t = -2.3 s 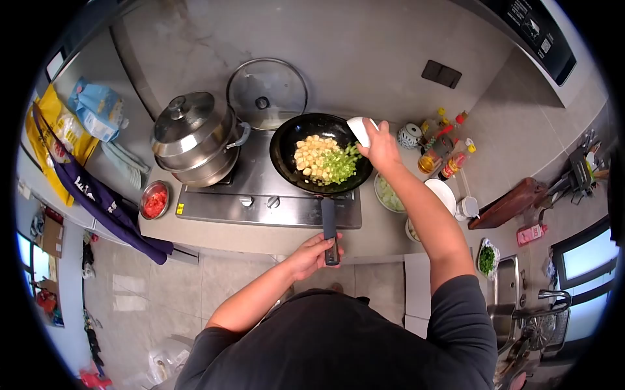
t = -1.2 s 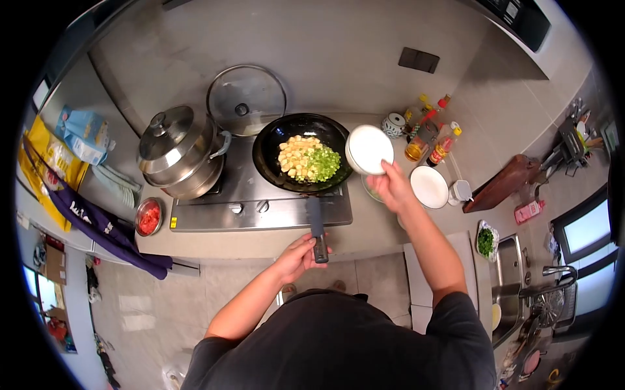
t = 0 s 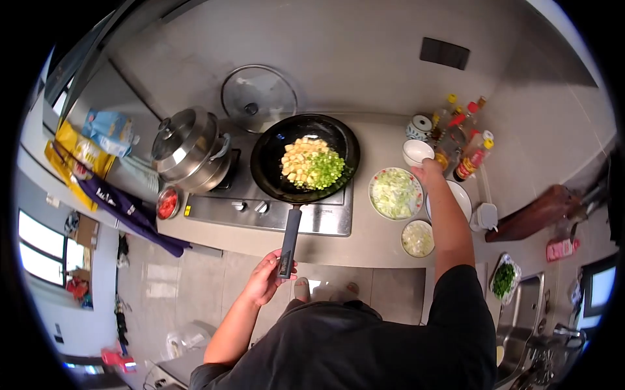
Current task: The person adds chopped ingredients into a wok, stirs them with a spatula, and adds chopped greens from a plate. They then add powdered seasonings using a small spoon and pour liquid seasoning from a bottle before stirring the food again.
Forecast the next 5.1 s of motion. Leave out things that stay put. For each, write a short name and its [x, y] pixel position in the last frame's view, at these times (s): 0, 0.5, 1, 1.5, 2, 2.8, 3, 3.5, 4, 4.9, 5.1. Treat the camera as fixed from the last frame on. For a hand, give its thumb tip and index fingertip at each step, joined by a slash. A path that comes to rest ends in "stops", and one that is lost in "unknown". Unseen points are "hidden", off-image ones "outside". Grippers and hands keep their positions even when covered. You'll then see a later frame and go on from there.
metal spatula with wooden handle: hidden hidden hidden hidden hidden [596, 223] [596, 223] [596, 223] [594, 217] [582, 258] [554, 298]
left hand: [273, 257]/[288, 251] [279, 248]/[294, 244] [281, 245]/[298, 244] [278, 245]/[297, 245] [283, 258]/[300, 271] [437, 291]/[439, 298] [452, 290]/[453, 297] [462, 289]/[463, 293] [464, 290]/[464, 295] [464, 295]/[465, 296] [466, 302]/[467, 305]
right hand: [422, 162]/[423, 159] [420, 162]/[421, 156] [422, 157]/[421, 160] [358, 264]/[356, 256] [391, 310]/[392, 304] [587, 246]/[587, 243] [588, 235]/[588, 234] [588, 212]/[589, 210] [584, 203]/[580, 206] [585, 248]/[581, 248] [564, 282]/[559, 282]

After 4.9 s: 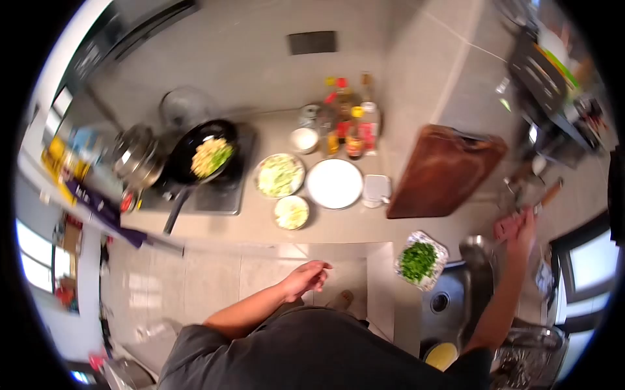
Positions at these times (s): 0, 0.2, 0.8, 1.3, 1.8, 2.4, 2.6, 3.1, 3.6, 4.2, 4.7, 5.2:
metal spatula with wooden handle: [516, 220] [449, 275] [138, 252] [132, 205] [178, 144] [166, 122] [173, 124] [191, 124] [172, 109] [173, 116] [171, 121] [175, 122]
left hand: [320, 264]/[330, 268] [316, 270]/[327, 277] [164, 248]/[185, 255] [160, 201]/[160, 206] [163, 194]/[165, 180] [169, 211]/[175, 210] stops
right hand: [529, 210]/[523, 211] [486, 256]/[476, 257] [174, 255]/[165, 248] [161, 247]/[164, 229] [225, 174]/[228, 164] [210, 112]/[212, 113] [213, 117]/[216, 115] [229, 117]/[225, 113] [218, 97]/[215, 97] [211, 108]/[214, 108] [208, 115]/[210, 115] [212, 108]/[213, 105]

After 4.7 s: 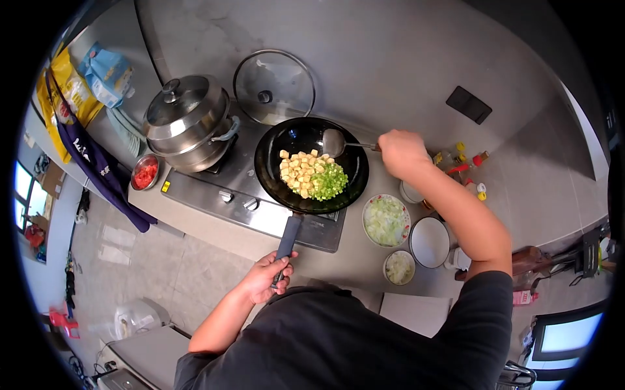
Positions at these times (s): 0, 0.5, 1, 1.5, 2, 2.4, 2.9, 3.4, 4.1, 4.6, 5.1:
metal spatula with wooden handle: [366, 145] [371, 148] [347, 148] [387, 146] [370, 180] [362, 196] [361, 176] [379, 180] [329, 187] [332, 188] [321, 179]
right hand: [396, 154]/[393, 152] [402, 147]/[398, 140] [390, 149]/[380, 145] [410, 140]/[414, 136] [404, 165]/[404, 162] [400, 192]/[397, 190] [395, 187]/[389, 192] [409, 161]/[410, 158] [349, 182]/[366, 177] [358, 169]/[364, 167] [344, 165]/[348, 165]

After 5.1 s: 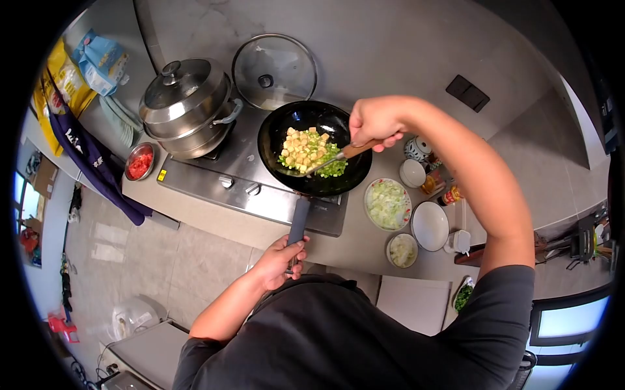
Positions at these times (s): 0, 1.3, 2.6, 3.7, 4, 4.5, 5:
metal spatula with wooden handle: [336, 158] [369, 128] [365, 158] [347, 127] [379, 116] [378, 146] [385, 155]
right hand: [359, 145]/[363, 145] [402, 129]/[398, 127] [401, 173]/[393, 172] [386, 133]/[377, 129] [421, 121]/[410, 116] [408, 132]/[407, 125] [411, 150]/[417, 140]

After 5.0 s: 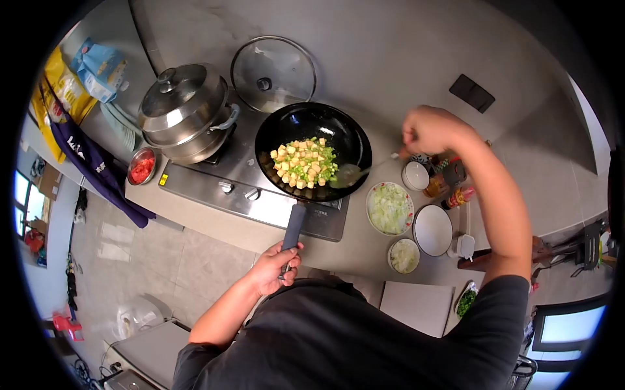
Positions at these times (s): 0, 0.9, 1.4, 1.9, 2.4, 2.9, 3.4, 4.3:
metal spatula with wooden handle: [382, 162] [382, 158] [362, 154] [374, 163] [367, 165] [365, 161] [375, 162] [359, 164]
right hand: [409, 156]/[416, 145] [403, 148]/[414, 135] [383, 142]/[396, 131] [392, 151]/[406, 139] [389, 156]/[401, 144] [387, 157]/[398, 145] [398, 158]/[408, 147] [394, 180]/[385, 180]

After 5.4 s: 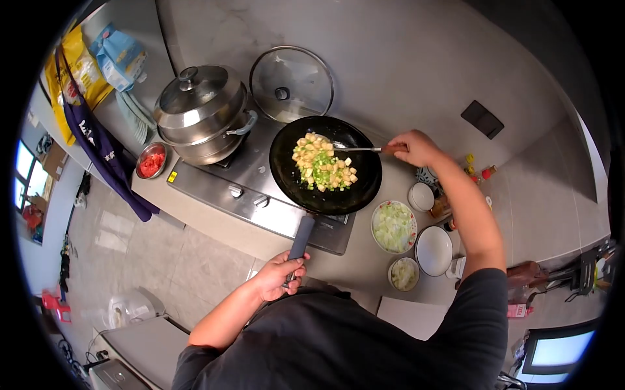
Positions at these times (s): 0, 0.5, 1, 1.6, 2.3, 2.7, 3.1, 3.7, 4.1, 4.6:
metal spatula with wooden handle: [364, 149] [400, 150] [382, 147] [401, 139] [347, 183] [387, 175] [395, 199] [350, 190] [350, 180] [380, 198]
right hand: [400, 155]/[394, 146] [439, 156]/[429, 150] [411, 143]/[408, 140] [439, 145]/[430, 140] [376, 190]/[375, 189] [422, 188]/[418, 190] [432, 185]/[433, 185] [366, 192]/[383, 189] [377, 178]/[383, 183] [414, 187]/[416, 187]

